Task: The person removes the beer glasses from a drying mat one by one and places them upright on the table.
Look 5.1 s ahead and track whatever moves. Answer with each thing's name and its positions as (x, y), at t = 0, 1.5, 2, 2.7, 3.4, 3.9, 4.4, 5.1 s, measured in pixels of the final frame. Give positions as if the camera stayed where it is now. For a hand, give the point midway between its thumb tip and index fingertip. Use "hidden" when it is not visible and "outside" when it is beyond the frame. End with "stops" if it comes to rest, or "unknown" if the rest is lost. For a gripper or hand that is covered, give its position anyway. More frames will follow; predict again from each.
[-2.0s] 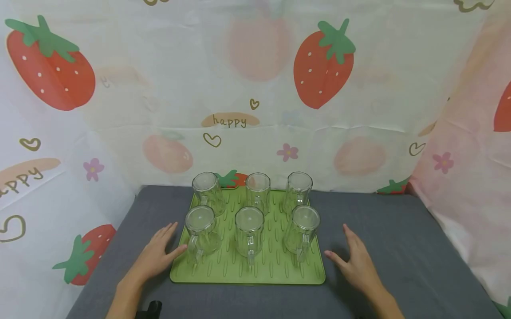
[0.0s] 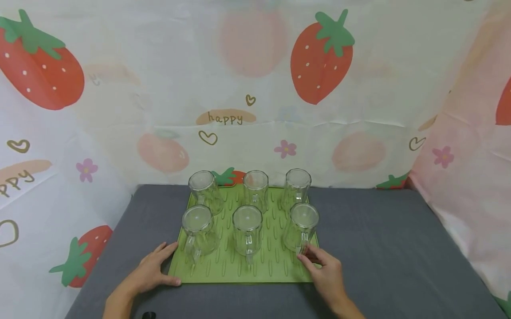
clear glass beer mug: (299, 229) (301, 227) (303, 228) (303, 226) (306, 211) (306, 205) stops
right hand: (293, 244) (303, 241) (309, 241) (315, 235) (322, 224) (323, 219) stops

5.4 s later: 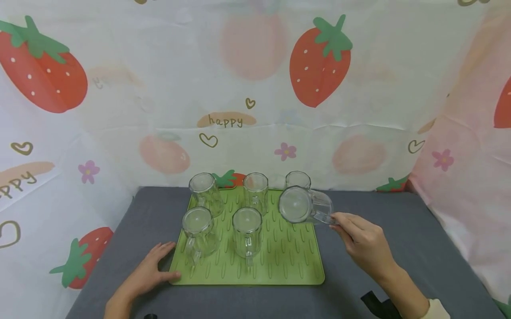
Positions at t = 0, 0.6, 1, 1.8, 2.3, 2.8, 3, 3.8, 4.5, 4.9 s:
clear glass beer mug: (305, 206) (304, 206) (302, 207) (295, 206) (289, 210) (286, 211) (285, 212) (280, 213) (275, 204) (270, 203)
left hand: (182, 252) (180, 206) (200, 188) (243, 178) (264, 185) (276, 191) (277, 194) (272, 195) (266, 192) (260, 190)
right hand: (323, 218) (321, 218) (319, 219) (314, 221) (311, 223) (309, 224) (308, 225) (302, 227) (306, 220) (308, 212)

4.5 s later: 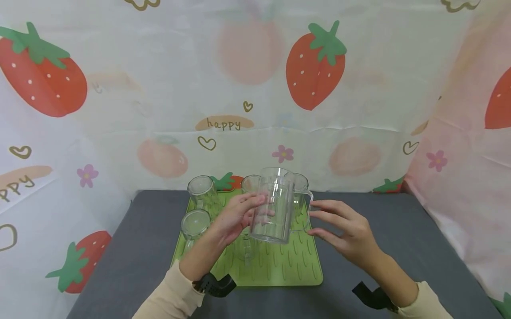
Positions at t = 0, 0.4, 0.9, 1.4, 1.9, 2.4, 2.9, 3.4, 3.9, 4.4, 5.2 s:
clear glass beer mug: (273, 206) (268, 204) (270, 212) (271, 216) (271, 219) (273, 219) (274, 217) (284, 204) (302, 186) (318, 176) (337, 172)
left hand: (264, 194) (258, 191) (258, 199) (258, 205) (259, 207) (259, 209) (262, 208) (264, 199) (241, 200) (209, 208) (169, 223)
right hand: (303, 220) (306, 212) (303, 206) (299, 206) (298, 208) (297, 213) (299, 212) (308, 202) (323, 189) (334, 184) (347, 183)

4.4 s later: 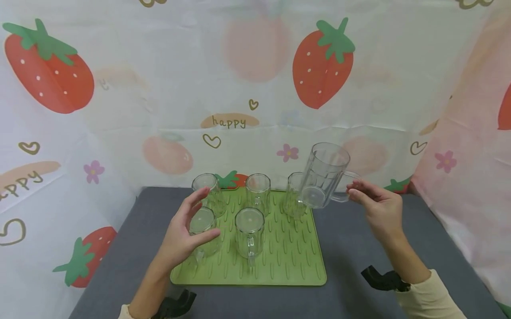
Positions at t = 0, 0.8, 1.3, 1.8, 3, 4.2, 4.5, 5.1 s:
clear glass beer mug: (323, 175) (343, 172) (343, 178) (340, 184) (332, 191) stops
left hand: (214, 206) (174, 221) (174, 232) (181, 243) (185, 259) stops
right hand: (340, 184) (353, 183) (350, 189) (342, 195) (333, 202) (336, 205) (324, 208) (289, 218)

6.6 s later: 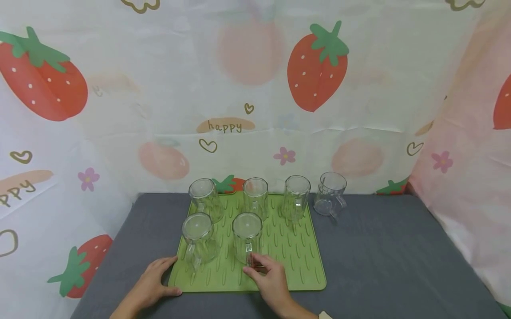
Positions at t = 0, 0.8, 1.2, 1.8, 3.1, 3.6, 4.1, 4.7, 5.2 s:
clear glass beer mug: (248, 237) (248, 237) (249, 238) (250, 239) (252, 241) (257, 237) (260, 239) (268, 228) (275, 213)
right hand: (242, 252) (243, 254) (247, 254) (256, 251) (265, 248) (271, 243) (275, 243) (283, 234) (292, 223)

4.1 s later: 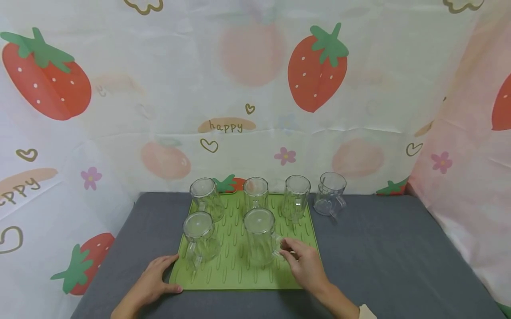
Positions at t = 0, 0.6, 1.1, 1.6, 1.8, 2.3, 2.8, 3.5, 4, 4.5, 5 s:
clear glass beer mug: (260, 237) (268, 227) (275, 212) (280, 206) (282, 206) (281, 205) (285, 204) (283, 202) (282, 201) (280, 199) (278, 200)
left hand: (185, 264) (185, 264) (185, 263) (185, 264) (184, 264) (185, 264) (185, 264) (184, 264) (182, 261) (163, 232) (170, 213)
right hand: (275, 242) (283, 233) (292, 222) (296, 217) (298, 217) (298, 217) (302, 216) (303, 215) (301, 214) (299, 213) (297, 211)

